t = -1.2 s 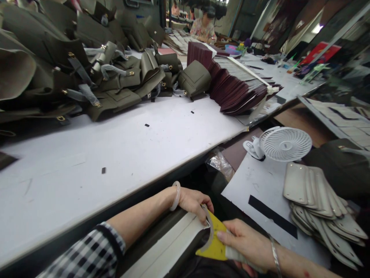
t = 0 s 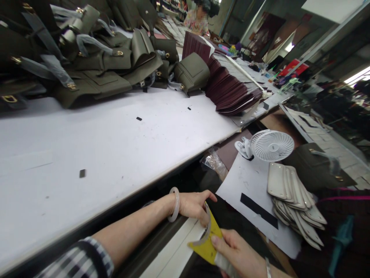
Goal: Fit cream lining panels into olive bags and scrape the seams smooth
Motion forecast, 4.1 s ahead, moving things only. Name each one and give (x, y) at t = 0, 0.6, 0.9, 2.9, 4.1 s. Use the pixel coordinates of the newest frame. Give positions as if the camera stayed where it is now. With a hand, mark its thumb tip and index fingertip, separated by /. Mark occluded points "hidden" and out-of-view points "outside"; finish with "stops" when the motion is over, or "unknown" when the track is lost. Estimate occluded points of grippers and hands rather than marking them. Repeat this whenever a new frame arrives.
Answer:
yellow forked scraper: (213, 248) (205, 253) outside (204, 197) (219, 203)
olive bag with cream lining panel: (173, 252) (167, 268) outside (183, 268) (188, 267)
left hand: (205, 231)/(216, 204) (210, 222)/(213, 201) (212, 215)/(206, 203) (204, 217)/(204, 214) (202, 218)/(203, 202)
right hand: (208, 233)/(209, 249) (201, 231)/(194, 255) (218, 261)/outside (196, 194)/(201, 205) (195, 200)/(201, 191)

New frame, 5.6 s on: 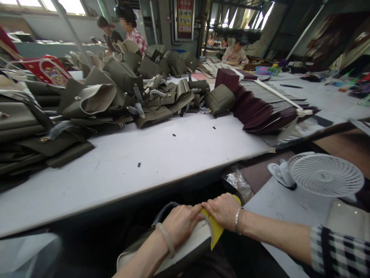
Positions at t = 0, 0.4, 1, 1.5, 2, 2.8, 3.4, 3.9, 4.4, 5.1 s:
yellow forked scraper: (217, 222) (218, 241) (217, 205) (214, 206) (215, 204) (184, 225) (126, 246) (118, 248) (122, 246) (137, 252)
olive bag with cream lining panel: (180, 249) (172, 254) (175, 248) (176, 250) (175, 249) (168, 250) (147, 266) (145, 263) (146, 265) (150, 269)
left hand: (203, 215)/(202, 214) (201, 213)/(206, 215) (203, 213)/(204, 212) (203, 213)/(207, 214) (205, 214)/(207, 214) (111, 256)/(139, 251) outside/(116, 256) outside/(94, 262) outside/(106, 262) outside/(112, 260)
right hand: (203, 203)/(212, 211) (208, 217)/(215, 226) (209, 209)/(205, 199) (208, 214)/(204, 204) (206, 211)/(203, 204) (170, 221)/(183, 216) (107, 256)/(126, 237) (97, 273)/(115, 244) (101, 273)/(115, 243) (114, 275)/(131, 248)

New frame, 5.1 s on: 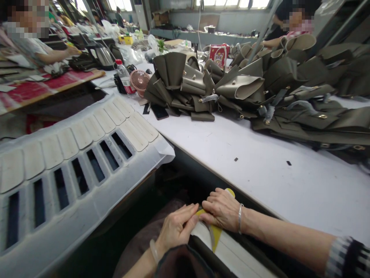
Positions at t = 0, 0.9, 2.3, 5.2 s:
yellow forked scraper: (216, 224) (215, 195) (207, 198) (195, 257)
olive bag with cream lining panel: (228, 253) (228, 246) (231, 251) hidden
right hand: (200, 216)/(210, 213) (206, 206)/(201, 193) (203, 211)/(198, 205) (194, 240)/(177, 237)

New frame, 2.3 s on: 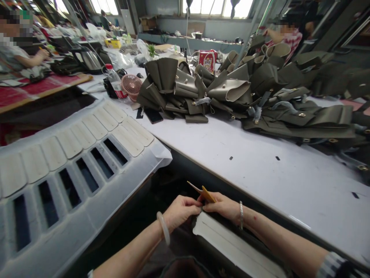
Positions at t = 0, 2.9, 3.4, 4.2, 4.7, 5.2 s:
yellow forked scraper: (208, 197) (198, 255) (203, 255) (208, 252) (294, 256) (303, 199)
olive bag with cream lining panel: (234, 246) hidden (251, 251) (254, 254) (240, 251) (249, 253)
right hand: (205, 210)/(199, 205) (199, 239)/(181, 240) (202, 236)/(183, 249) (205, 234)/(188, 248) (286, 232)/(268, 233) (293, 196)/(307, 191)

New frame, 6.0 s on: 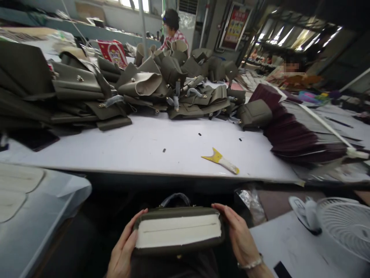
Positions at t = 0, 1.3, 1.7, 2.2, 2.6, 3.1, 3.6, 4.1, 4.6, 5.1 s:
olive bag with cream lining panel: (179, 231) (185, 232) (183, 232) (188, 234) (185, 233) (185, 232) (181, 231) (181, 234) (184, 237) (181, 233)
left hand: (136, 227)/(141, 213) (214, 213)/(216, 215) (218, 220)/(216, 221) (213, 214)/(220, 217) (216, 213)/(213, 209) (216, 213)/(213, 209) (215, 211)/(214, 208) (215, 215)/(214, 211) (215, 212)/(216, 210) (212, 207)/(210, 204)
right hand: (224, 206)/(214, 204) (220, 211)/(212, 206) (218, 211)/(210, 206) (220, 212)/(210, 206) (220, 215)/(210, 209) (221, 216)/(211, 212) (214, 212)/(211, 215) (221, 213)/(213, 212) (217, 214)/(209, 208) (220, 205)/(209, 210)

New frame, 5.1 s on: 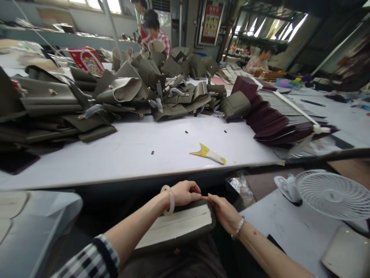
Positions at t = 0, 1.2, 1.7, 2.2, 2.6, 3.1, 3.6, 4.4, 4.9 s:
yellow forked scraper: (209, 154) (214, 168) (220, 199) (215, 205) (211, 210) (213, 211) (219, 210) (228, 189) (218, 188)
left hand: (200, 197)/(199, 196) (151, 201)/(154, 198) (196, 208)/(197, 201) (203, 203)/(205, 202) (205, 205)/(201, 206) (203, 204)/(206, 206) (205, 209)/(202, 210) (204, 215)/(204, 215) (205, 218)/(205, 216)
right hand: (207, 194)/(199, 201) (216, 176)/(214, 156) (208, 202)/(210, 187) (207, 204)/(214, 189) (205, 204)/(212, 191) (206, 207)/(216, 195) (213, 205)/(214, 192) (215, 181)/(206, 180) (210, 183)/(202, 186)

